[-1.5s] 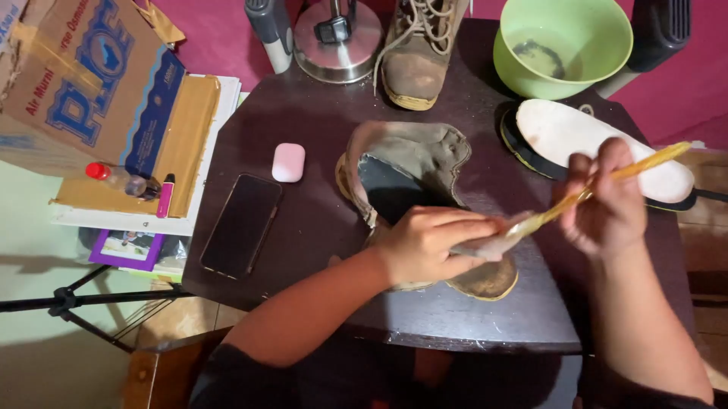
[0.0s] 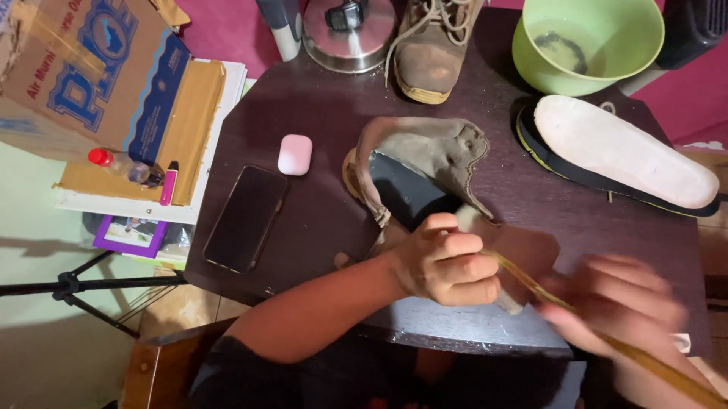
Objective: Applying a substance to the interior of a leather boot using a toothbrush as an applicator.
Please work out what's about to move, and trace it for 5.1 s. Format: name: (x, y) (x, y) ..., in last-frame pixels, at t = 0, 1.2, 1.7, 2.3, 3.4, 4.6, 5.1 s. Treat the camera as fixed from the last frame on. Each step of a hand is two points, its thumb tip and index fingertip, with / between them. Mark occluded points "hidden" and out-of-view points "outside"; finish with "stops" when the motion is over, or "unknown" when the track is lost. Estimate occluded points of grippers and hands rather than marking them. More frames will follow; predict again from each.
unlaced brown leather boot: (430, 204) (429, 205) (430, 206) (423, 211) (427, 237) (405, 232) (400, 217)
yellow toothbrush: (594, 331) (619, 275) (623, 222) (630, 192) outside (672, 190) (552, 281)
left hand: (488, 268)/(479, 283) (508, 279)/(488, 281) (506, 279)/(483, 292) (419, 317)/(425, 242) (394, 152)/(406, 136) (382, 278)/(384, 271) (402, 273)/(382, 262)
right hand: (536, 303)/(561, 303) (602, 280)/(616, 282) (596, 212)/(629, 217) (615, 205)/(635, 188) outside (711, 202)/(703, 195) (551, 296)/(538, 289)

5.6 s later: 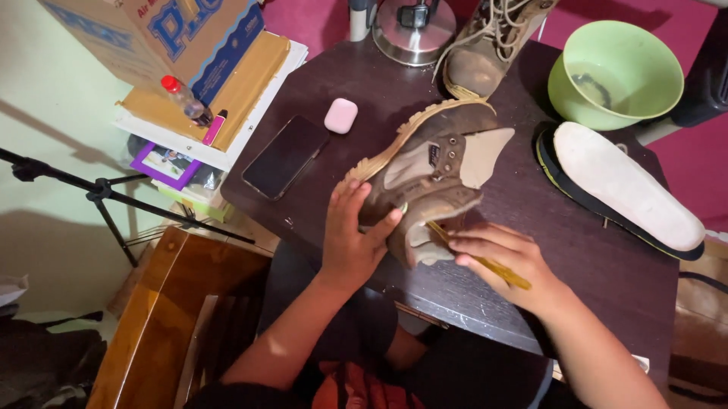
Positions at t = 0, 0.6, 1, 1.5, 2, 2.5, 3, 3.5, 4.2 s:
yellow toothbrush: (472, 252) (467, 256) (495, 272) (470, 268) (543, 301) (498, 260) (519, 275) (505, 262) (475, 269)
left hand: (382, 225)/(402, 210) (402, 231)/(401, 207) (419, 250)/(393, 209) (403, 240)/(393, 210) (415, 254)/(388, 207) (405, 248)/(393, 206) (418, 257)/(393, 210) (408, 251)/(371, 206) (416, 262)/(376, 207)
right hand: (452, 258)/(447, 248) (460, 264)/(457, 263) (488, 277)/(483, 280) (464, 276)/(453, 273) (526, 297)/(517, 295) (494, 275)/(489, 262) (522, 296)/(510, 300) (492, 274)/(481, 260) (480, 282)/(465, 271)

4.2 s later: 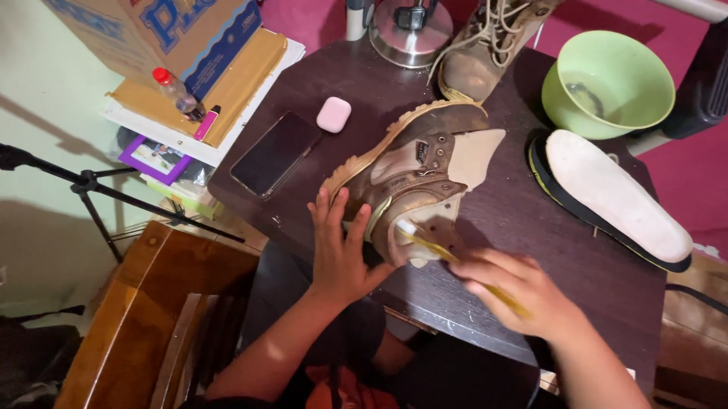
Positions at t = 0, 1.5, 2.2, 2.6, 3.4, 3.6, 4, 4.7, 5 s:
unlaced brown leather boot: (409, 178) (411, 181) (412, 186) (413, 187) (414, 191) (415, 195) (414, 194) (416, 196) (421, 190)
yellow toothbrush: (464, 268) (490, 293) (462, 270) (472, 280) (473, 309) (464, 288) (488, 276) (532, 274) (550, 289)
left hand: (405, 261)/(367, 203) (399, 261)/(372, 213) (399, 258)/(377, 214) (403, 259)/(377, 214) (408, 265)/(380, 222) (401, 257)/(376, 216) (395, 253)/(374, 211) (410, 267)/(378, 215) (410, 249)/(407, 224)
right hand: (469, 282)/(454, 270) (495, 292)/(501, 305) (452, 268)/(471, 285) (474, 278)/(477, 296) (471, 312)/(484, 322) (454, 279)/(474, 301) (509, 271)/(502, 291) (569, 276)/(515, 297) (565, 298)/(531, 292)

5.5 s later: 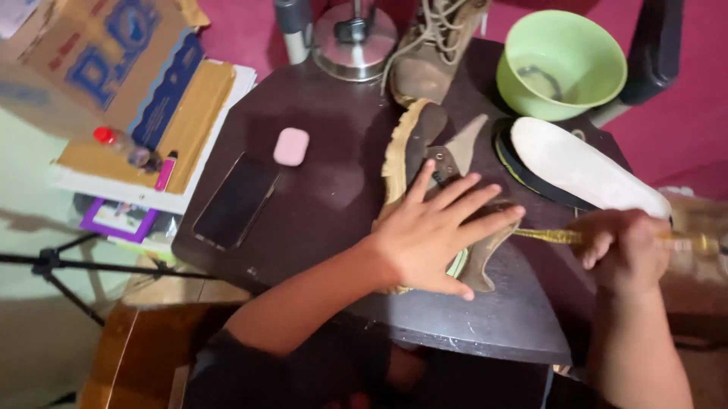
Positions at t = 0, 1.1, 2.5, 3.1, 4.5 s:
unlaced brown leather boot: (438, 204) (441, 200) (376, 199) (388, 206) (417, 200)
yellow toothbrush: (609, 239) (619, 263) (465, 190) (520, 217) (476, 268)
left hand: (468, 300)/(519, 209) (480, 295)/(507, 176) (352, 165)/(406, 144) (429, 237)/(428, 158) (467, 266)/(457, 180)
right hand: (640, 222)/(595, 257) (653, 261)/(615, 283) (442, 181)/(448, 221) (495, 194)/(489, 234) (489, 286)/(477, 290)

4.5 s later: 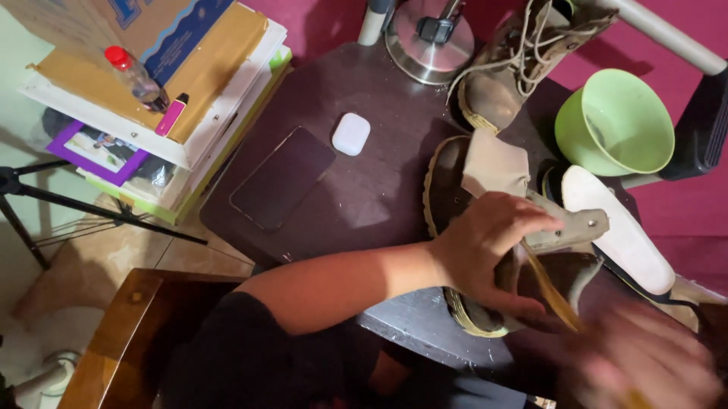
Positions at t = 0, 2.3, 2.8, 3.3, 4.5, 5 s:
unlaced brown leather boot: (500, 233) (516, 230) (542, 235) (533, 246) (527, 241) (522, 241)
yellow toothbrush: (574, 324) (652, 330) (607, 327) (616, 328) (641, 303) (601, 313)
left hand: (543, 313)/(556, 226) (528, 262)/(516, 247) (523, 263)/(535, 230) (520, 248)/(514, 235) (526, 243)/(516, 235) (537, 268)/(527, 260)
right hand: (601, 350)/(563, 343) (655, 332)/(662, 337) (637, 328)/(628, 322) (633, 330)/(623, 321) (643, 303)/(622, 313) (625, 324)/(586, 319)

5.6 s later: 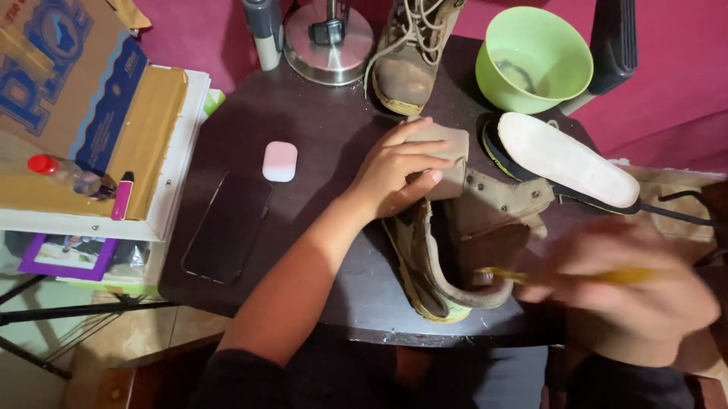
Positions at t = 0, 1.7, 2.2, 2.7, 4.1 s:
yellow toothbrush: (563, 278) (580, 257) (551, 259) (513, 246) (523, 284)
left hand: (438, 170)/(451, 166) (439, 178)/(457, 167) (442, 180)/(456, 169) (440, 184)/(453, 169) (450, 184)/(462, 168)
right hand: (571, 290)/(548, 284) (563, 320)/(582, 320) (600, 246)/(569, 262) (523, 251)/(514, 250) (405, 155)/(410, 162)

